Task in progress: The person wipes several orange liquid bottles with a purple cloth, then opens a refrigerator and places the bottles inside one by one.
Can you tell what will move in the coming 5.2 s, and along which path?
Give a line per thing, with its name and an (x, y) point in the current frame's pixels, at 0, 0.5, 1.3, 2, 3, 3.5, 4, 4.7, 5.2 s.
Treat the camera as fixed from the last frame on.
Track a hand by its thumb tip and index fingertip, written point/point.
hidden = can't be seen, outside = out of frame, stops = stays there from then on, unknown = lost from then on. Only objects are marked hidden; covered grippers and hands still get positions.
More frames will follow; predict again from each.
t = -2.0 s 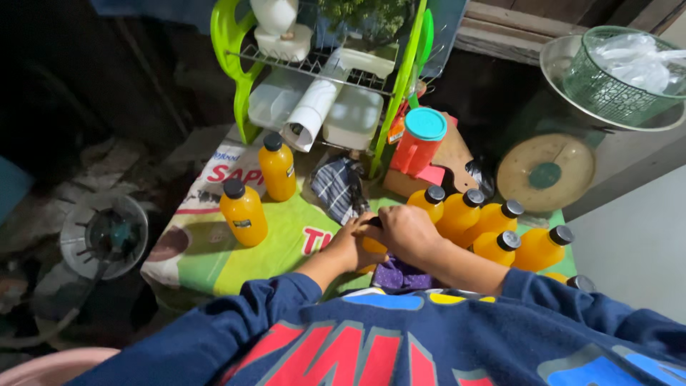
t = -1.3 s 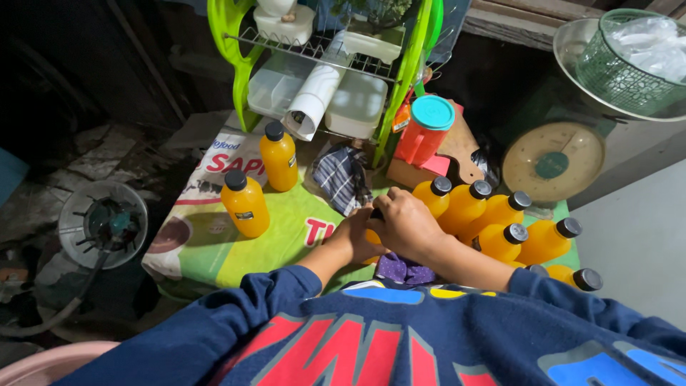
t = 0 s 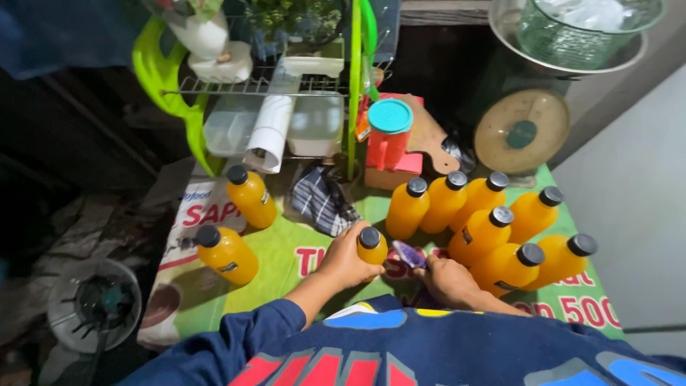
purple dotted cloth: (411, 258) (480, 291) (409, 290) (324, 279) (340, 256) (318, 205) (385, 210) (399, 199) (395, 251)
black-capped orange liquid bottle: (371, 248) (457, 242) (435, 260) stops
black-capped orange liquid bottle: (227, 255) (227, 255) (227, 255) (205, 245) (276, 226) (338, 176) (359, 201) (366, 184) (399, 181)
left hand: (383, 270)/(370, 231) (453, 271)/(448, 229) (398, 243)/(404, 219) (237, 261)/(180, 259) (284, 233)/(258, 206) (350, 194)/(339, 181) (366, 227)/(350, 179) (375, 209)/(364, 159) (388, 227)/(412, 157)
right hand: (417, 271)/(432, 269) (482, 279)/(490, 298) (432, 299)/(431, 282) (343, 295)/(324, 269) (352, 245)/(351, 235) (348, 180)/(344, 164) (371, 228)/(363, 219) (391, 154)/(366, 151) (372, 207)/(355, 208)

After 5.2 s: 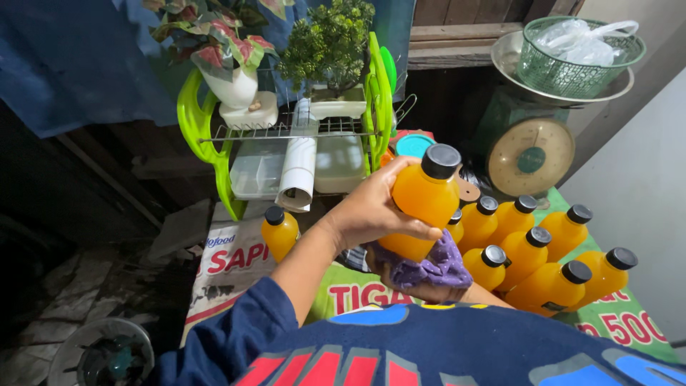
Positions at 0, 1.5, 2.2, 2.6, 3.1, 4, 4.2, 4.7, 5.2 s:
purple dotted cloth: (434, 268) (433, 213) (428, 272) (428, 261) (430, 227) (433, 273) (431, 276) (427, 262) (441, 221)
black-capped orange liquid bottle: (421, 204) (391, 213) (400, 205) (382, 203) (396, 229) (406, 213) (410, 216) (392, 219) (376, 176)
left hand: (436, 237)/(440, 175) (409, 235)/(391, 190) (411, 247)/(410, 171) (426, 220)/(371, 182) (411, 247)/(385, 205) (429, 243)/(408, 183) (428, 248)/(410, 184) (414, 246)/(393, 190) (404, 194)/(377, 145)
right hand: (399, 233)/(382, 238) (423, 178)/(405, 181) (399, 249)/(392, 235) (410, 236)/(393, 228) (421, 197)/(402, 204) (400, 279)/(397, 259) (402, 279)/(398, 259) (415, 230)/(412, 222) (421, 192)/(432, 174)

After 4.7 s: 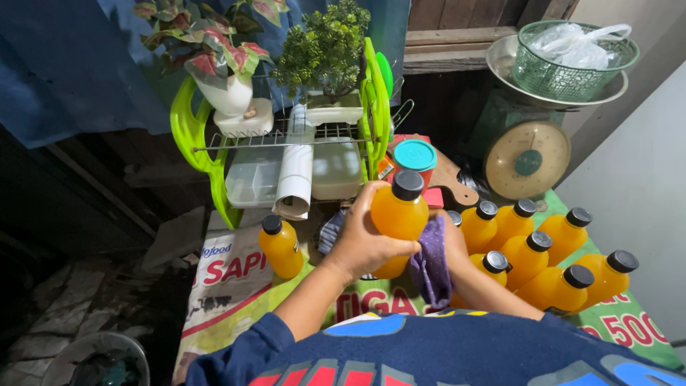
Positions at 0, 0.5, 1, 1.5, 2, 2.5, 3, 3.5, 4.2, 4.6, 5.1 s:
purple dotted cloth: (432, 263) (448, 222) (341, 298) (341, 298) (341, 298) (341, 298) (341, 298) (341, 298) (341, 298) (341, 298) (355, 301)
black-capped orange liquid bottle: (398, 220) (383, 175) (386, 175) (407, 162) (403, 233) (422, 276) stops
left hand: (420, 247)/(397, 190) (409, 195)/(381, 146) (407, 195)/(382, 148) (426, 192)/(397, 139) (409, 255)/(400, 193) (399, 206)/(375, 159) (373, 177)/(341, 122) (384, 162)/(334, 91) (373, 175)/(323, 107) (366, 191)/(326, 136) (363, 327)/(362, 320)
right hand: (417, 230)/(415, 222) (425, 193)/(435, 175) (438, 147)/(419, 129) (409, 161)/(436, 88) (406, 215)/(409, 186) (428, 271)/(430, 247) (396, 187)/(418, 119) (391, 167)/(433, 88) (397, 168)/(434, 98) (396, 188)/(425, 127) (362, 293)/(358, 274)

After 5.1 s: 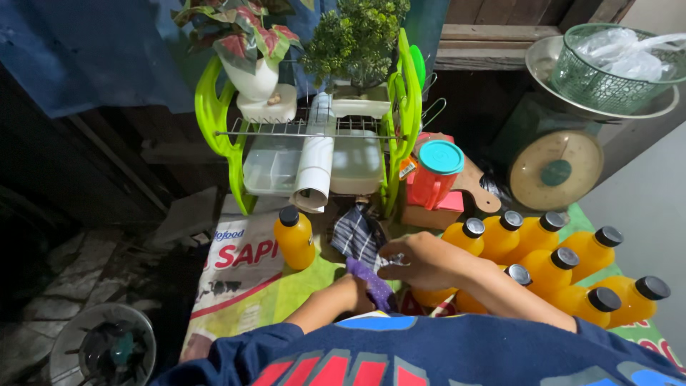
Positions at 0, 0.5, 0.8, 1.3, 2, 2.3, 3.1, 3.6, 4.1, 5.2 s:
purple dotted cloth: (370, 281) (358, 269) (351, 260) (345, 257) (357, 257) (354, 209) (340, 255) (339, 272) (358, 275) (341, 206)
black-capped orange liquid bottle: (294, 238) (294, 238) (300, 234) (303, 237) (314, 224) (321, 235) (321, 223) (321, 217) (328, 210) (318, 200)
left hand: (373, 307)/(372, 300) (360, 236)/(353, 219) (308, 217)/(292, 191) (306, 220)/(292, 203) (319, 198)/(311, 183) (329, 211)/(323, 193) (332, 207)/(324, 200) (343, 202)/(337, 179) (363, 221)/(323, 190) (351, 212)/(318, 164)
right hand: (380, 274)/(377, 255) (375, 291)/(375, 270) (380, 294)/(381, 277) (359, 265)/(365, 258) (360, 235)/(364, 239) (353, 201)/(358, 199) (348, 213)/(338, 226) (351, 228)/(328, 240) (353, 230)/(340, 238) (365, 171)/(347, 167)

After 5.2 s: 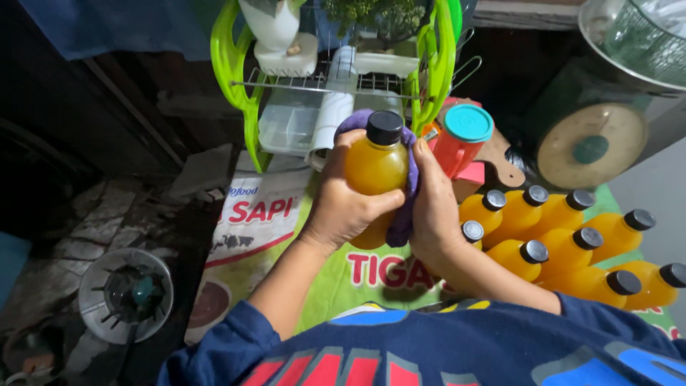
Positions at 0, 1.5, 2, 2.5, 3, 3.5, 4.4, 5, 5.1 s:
purple dotted cloth: (404, 188) (496, 225) (587, 148) (435, 270) (432, 264) (474, 239) (439, 272) stops
black-capped orange liquid bottle: (375, 177) (422, 151) (429, 180) (427, 187) (421, 194) (402, 195) (458, 189) (452, 187) (446, 185)
left hand: (403, 193)/(373, 134) (462, 164)/(418, 114) (445, 204)/(424, 146) (451, 206)/(428, 153) (461, 207)/(419, 163) (428, 204)/(402, 162) (473, 220)/(472, 152) (475, 220)/(448, 149) (473, 220)/(444, 150)
right hand: (426, 148)/(400, 140) (448, 164)/(424, 168) (488, 138)/(448, 137) (417, 210)/(384, 218) (424, 213)/(393, 218) (425, 194)/(411, 208) (427, 207)/(400, 208) (415, 208)/(399, 210) (414, 213)/(400, 217)

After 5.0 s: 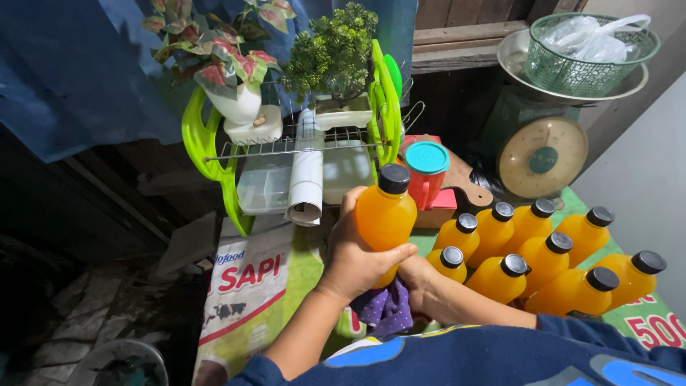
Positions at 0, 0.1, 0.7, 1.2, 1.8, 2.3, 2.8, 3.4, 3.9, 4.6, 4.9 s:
purple dotted cloth: (386, 307) (386, 307) (344, 264) stops
black-capped orange liquid bottle: (446, 266) (446, 266) (446, 266) (446, 266) (446, 266) (446, 266) (446, 266) (450, 279) (451, 304) outside (617, 383)
black-capped orange liquid bottle: (384, 223) (376, 223) (328, 244) (360, 269) (398, 282) (401, 277) (400, 276) (414, 283) (409, 290) stops
left hand: (412, 247)/(372, 192) (409, 248)/(368, 193) (387, 254)/(357, 204) (399, 281)/(372, 232) (414, 312)/(396, 259) (410, 313)/(391, 263) (409, 312)/(389, 264) (411, 316)/(386, 263) (369, 291)/(360, 265) (382, 265)/(423, 274) (388, 273)/(422, 285)
right hand: (374, 246)/(361, 251) (375, 251)/(365, 257) (409, 215)/(402, 212) (435, 266)/(444, 232) (406, 282)/(403, 257) (400, 288)/(396, 264) (403, 290)/(395, 257) (442, 282)/(448, 255) (443, 284)/(452, 259) (425, 277)/(417, 236) (417, 296)/(402, 226)

